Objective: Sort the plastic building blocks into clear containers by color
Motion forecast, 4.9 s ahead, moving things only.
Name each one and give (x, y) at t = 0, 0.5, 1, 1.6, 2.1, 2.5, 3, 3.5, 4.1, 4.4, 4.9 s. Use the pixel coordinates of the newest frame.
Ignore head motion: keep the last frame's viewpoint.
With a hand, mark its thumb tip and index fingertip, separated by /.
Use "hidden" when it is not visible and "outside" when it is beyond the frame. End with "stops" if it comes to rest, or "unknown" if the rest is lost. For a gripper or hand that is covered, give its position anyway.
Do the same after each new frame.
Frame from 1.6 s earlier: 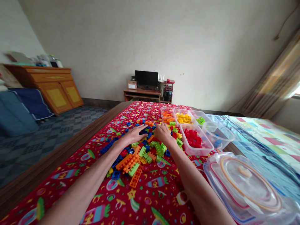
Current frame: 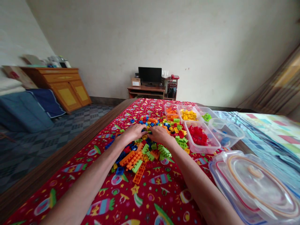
pile of mixed-color building blocks: (146, 144) (146, 144) (146, 144) (146, 144) (146, 144) (146, 144) (146, 144) (146, 144) (146, 144) (143, 142) (140, 140)
handful of blue blocks: hidden (142, 127) (147, 124) (148, 125) (149, 125) (152, 127) (160, 120) (218, 111) (224, 133) (226, 142) (226, 142)
left hand: (147, 133)/(146, 131) (146, 129)/(144, 127) (145, 128)/(142, 131) (148, 128)/(142, 130) (143, 115)/(147, 118) (149, 115)/(155, 116) (137, 106)/(144, 106) (145, 114)/(146, 113) (144, 115)/(146, 113) (135, 109)/(137, 106) (126, 107)/(129, 103)
right hand: (148, 135)/(149, 131) (153, 135)/(152, 133) (153, 125)/(152, 124) (150, 120)/(152, 124) (154, 115)/(151, 121) (152, 116)/(150, 121) (158, 111)/(160, 113) (214, 108)/(214, 109) (190, 110)/(189, 112) (123, 177)/(121, 165) (137, 150)/(135, 149)

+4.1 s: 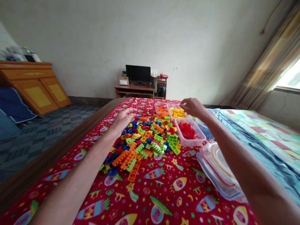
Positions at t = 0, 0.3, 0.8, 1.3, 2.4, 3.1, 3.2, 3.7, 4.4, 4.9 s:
pile of mixed-color building blocks: (139, 141) (136, 140) (130, 140) (136, 140) stops
handful of blue blocks: (208, 127) (210, 134) stops
handful of blue blocks: hidden hidden hidden hidden (141, 131) (135, 120) (132, 120) (122, 120) (120, 129) (133, 126)
left hand: (136, 114)/(137, 112) (126, 108)/(127, 105) (116, 107)/(119, 102) unknown
right hand: (179, 108)/(178, 110) (117, 176)/(114, 165) (130, 149)/(127, 148) (154, 126)/(150, 124) (156, 120)/(154, 123) (155, 122)/(151, 122) (156, 121)/(152, 122) (163, 121)/(161, 121) (160, 126)/(159, 126) (146, 127)/(141, 126)

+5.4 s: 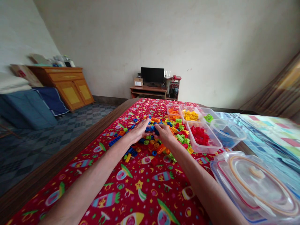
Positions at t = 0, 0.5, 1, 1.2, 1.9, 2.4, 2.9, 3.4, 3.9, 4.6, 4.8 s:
handful of blue blocks: (152, 129) (158, 129) (174, 115) (199, 102) (228, 139) (228, 139) hidden hidden hidden hidden hidden
handful of orange blocks: hidden hidden hidden hidden hidden hidden (162, 130) (155, 132) (154, 127) (164, 135) (162, 132)
left hand: (150, 118)/(153, 120) (150, 116)/(157, 115) (140, 113)/(140, 111) (140, 121)/(143, 120) (143, 129)/(145, 125) (141, 127)/(146, 127) (154, 133)/(160, 129) (155, 134)/(156, 135) (153, 129)/(158, 121) (159, 137)/(164, 130) (162, 133)/(163, 130)
right hand: (154, 124)/(154, 128) (153, 126)/(158, 125) (166, 114)/(172, 112) (189, 106)/(191, 101) (214, 112)/(214, 112) (157, 138)/(152, 135) (160, 148)/(155, 147) (170, 126)/(168, 121) (167, 142)/(162, 136) (172, 138)/(166, 131) (173, 136)/(168, 132)

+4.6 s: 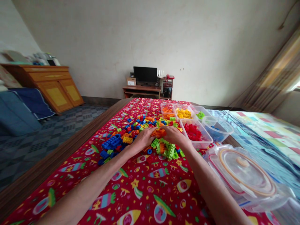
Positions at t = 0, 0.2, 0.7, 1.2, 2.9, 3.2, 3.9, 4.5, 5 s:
handful of orange blocks: (158, 133) (156, 130) (155, 124) (154, 128) (167, 111) stops
left hand: (154, 136)/(159, 129) (157, 131)/(157, 129) (158, 124)/(156, 126) (147, 118)/(158, 120) (147, 133)/(150, 128) (148, 132)/(149, 127) (148, 134)/(149, 130) (141, 128)/(145, 126) (143, 132)/(147, 131)
right hand: (166, 136)/(160, 130) (167, 134)/(162, 130) (164, 123)/(160, 121) (149, 127)/(151, 123) (167, 99)/(166, 98) (158, 122)/(156, 120) (164, 128)/(160, 122) (165, 130)/(159, 126) (150, 139)/(145, 136)

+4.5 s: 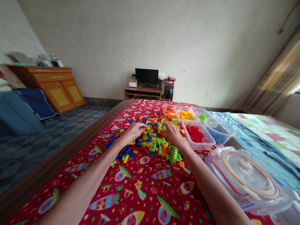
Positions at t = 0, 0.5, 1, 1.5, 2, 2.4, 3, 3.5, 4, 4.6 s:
handful of yellow blocks: (142, 128) (144, 131) (135, 128) (141, 131) (139, 129) (137, 124) (150, 129) (155, 131) (158, 132) (162, 123)
left hand: (144, 129)/(147, 127) (146, 133)/(149, 132) (138, 129)/(137, 131) (143, 133)/(143, 132) (140, 130)/(141, 127) (142, 126)/(140, 127) (151, 124)/(151, 126) (150, 122)/(156, 120) (157, 129)/(159, 123) (154, 127)/(156, 124)
right hand: (167, 131)/(162, 127) (153, 140)/(147, 137) (154, 136)/(152, 137) (154, 141)/(152, 141) (154, 137)/(150, 135) (150, 146)/(146, 143) (150, 135)/(151, 134) (156, 122)/(155, 126) (153, 125)/(154, 126) (161, 120)/(165, 119)

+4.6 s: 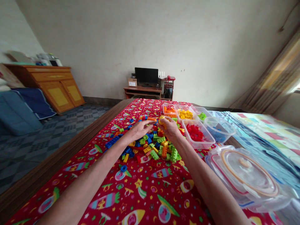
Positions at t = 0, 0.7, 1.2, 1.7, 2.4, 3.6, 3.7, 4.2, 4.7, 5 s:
handful of yellow blocks: (162, 122) (178, 117) (188, 114) stops
small handful of yellow blocks: hidden hidden hidden hidden hidden (155, 128) (157, 128) (155, 127) (149, 123) (148, 125)
left hand: (154, 126)/(156, 123) (151, 123)/(152, 122) (145, 123)/(147, 123) (110, 138)/(112, 133) (138, 130)/(140, 126) (155, 130)/(155, 128) (157, 130)/(158, 128) (156, 130)/(154, 127) (152, 127)/(150, 123) (154, 127)/(151, 126)

